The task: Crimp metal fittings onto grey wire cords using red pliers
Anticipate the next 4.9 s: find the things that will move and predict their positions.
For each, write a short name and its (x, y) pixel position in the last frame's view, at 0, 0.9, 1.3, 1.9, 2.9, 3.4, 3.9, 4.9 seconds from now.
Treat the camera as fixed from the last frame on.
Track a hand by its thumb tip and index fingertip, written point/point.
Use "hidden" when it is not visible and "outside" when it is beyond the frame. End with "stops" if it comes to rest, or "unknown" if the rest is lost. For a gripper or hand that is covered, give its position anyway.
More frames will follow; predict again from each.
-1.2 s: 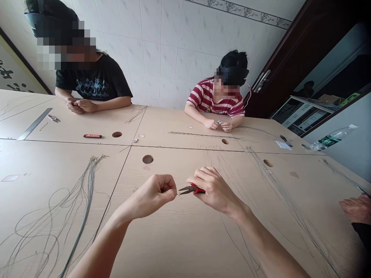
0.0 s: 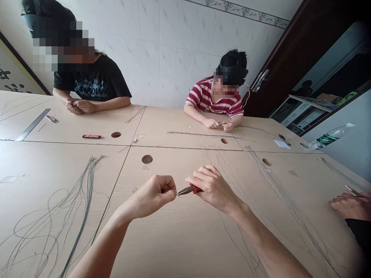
red-handled pliers: (192, 188) (198, 187) (196, 187) (198, 190) (199, 191) (213, 176) (173, 183) (185, 176)
grey wire cord with metal fittings: (177, 194) (176, 185) (176, 190) (176, 193) (176, 194) (140, 179) (157, 183) (146, 159)
left hand: (173, 194)/(170, 199) (167, 171)/(172, 177) (162, 162)/(151, 179) (165, 162)/(151, 178) (164, 163)/(150, 178) (128, 152)/(115, 166) (144, 152)/(135, 168) (144, 160)/(152, 155)
right hand: (197, 183)/(190, 186) (202, 182)/(193, 183) (202, 180)/(193, 183) (203, 179)/(194, 181) (204, 180)/(194, 180) (211, 176)/(204, 173) (160, 187)/(159, 187) (177, 177)/(182, 184)

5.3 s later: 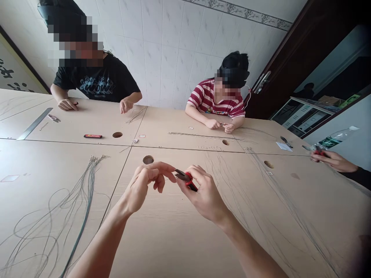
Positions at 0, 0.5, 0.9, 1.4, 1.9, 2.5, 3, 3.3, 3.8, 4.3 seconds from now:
grey wire cord with metal fittings: (168, 174) (172, 178) (171, 180) (174, 182) (172, 180) (165, 190) (165, 192) (165, 192) (170, 173) (170, 179)
left hand: (158, 172)/(175, 172) (174, 176)/(173, 182) (173, 175)/(171, 183) (174, 178)/(168, 188) (174, 175)/(171, 184) (174, 173)/(167, 184) (175, 175)/(168, 185) (176, 177)/(169, 186) (160, 158)/(165, 163) (152, 151)/(147, 165)
right hand: (180, 179)/(187, 187) (179, 180)/(186, 188) (182, 185)/(185, 189) (183, 184)/(187, 189) (183, 182)/(185, 187) (194, 178)/(190, 179) (192, 177)/(189, 179) (195, 178)/(190, 181) (199, 178)/(193, 180) (196, 181)/(191, 183)

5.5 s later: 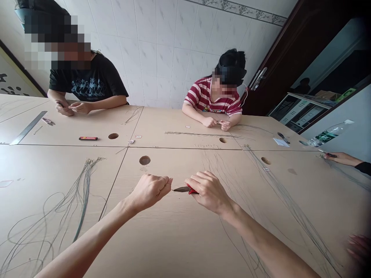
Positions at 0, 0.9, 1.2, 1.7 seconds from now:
red-handled pliers: (189, 189) (193, 188) (198, 190) (193, 190)
grey wire cord with metal fittings: (172, 190) (175, 190) (166, 198) (173, 195)
left hand: (169, 181)/(157, 189) (175, 187)/(172, 194) (173, 182)/(171, 189) (176, 183)/(171, 191)
right hand: (194, 186)/(191, 189) (192, 189)/(190, 192) (187, 190)/(186, 190) (182, 188)/(180, 190)

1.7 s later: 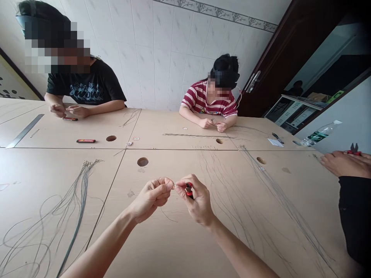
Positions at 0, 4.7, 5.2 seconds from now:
red-handled pliers: (189, 189) hidden outside
grey wire cord with metal fittings: (170, 195) (225, 204) hidden
left hand: (173, 183)/(168, 191) (203, 162)/(203, 151) (215, 220)/(212, 211)
right hand: (178, 187)/(177, 189) outside outside

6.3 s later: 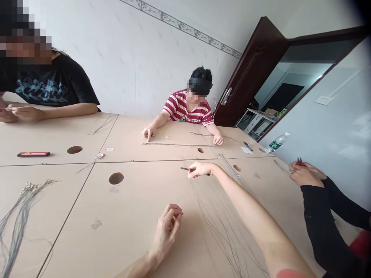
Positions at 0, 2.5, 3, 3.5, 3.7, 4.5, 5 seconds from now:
red-handled pliers: (191, 170) (163, 166) (110, 182) (98, 188) (78, 186) (71, 188) (66, 189)
left hand: (180, 215)/(184, 220) (18, 200)/(23, 200) (45, 208)/(49, 205) (47, 210)/(56, 205) (44, 199)/(55, 194) (47, 200)/(49, 204) (56, 193)/(60, 192)
right hand: (188, 177)/(190, 177) (159, 173)/(161, 173) (103, 192)/(111, 192) (89, 197)/(97, 197) (70, 195)/(79, 196) unknown

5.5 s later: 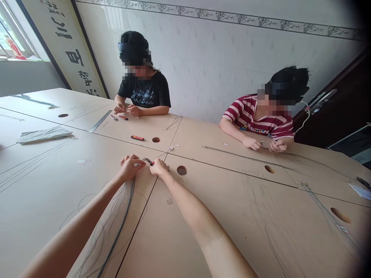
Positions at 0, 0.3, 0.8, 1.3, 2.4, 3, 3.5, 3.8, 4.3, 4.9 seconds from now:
red-handled pliers: (151, 163) (157, 161) (162, 162) (194, 154) outside (253, 201) (247, 208) (248, 208) (250, 209) (251, 209)
grey wire cord with metal fittings: hidden (142, 164) (146, 167) (165, 164) (281, 189) (230, 243) (224, 235) stops
left hand: (145, 163)/(145, 165) (134, 162)/(138, 158) (147, 182)/(149, 169) (146, 181)/(149, 169) (146, 181)/(149, 169) (141, 163)/(140, 167) (237, 197)/(238, 201) (240, 199)/(242, 207) (232, 192)/(232, 201) (233, 196)/(234, 208)
right hand: (150, 166)/(154, 165) (153, 165)/(156, 164) (156, 162)/(158, 162) (184, 148)/(186, 152) outside (243, 196)/(243, 206) (232, 205)/(233, 215) (233, 205)/(231, 213) (233, 203)/(227, 206) (233, 202)/(232, 211)

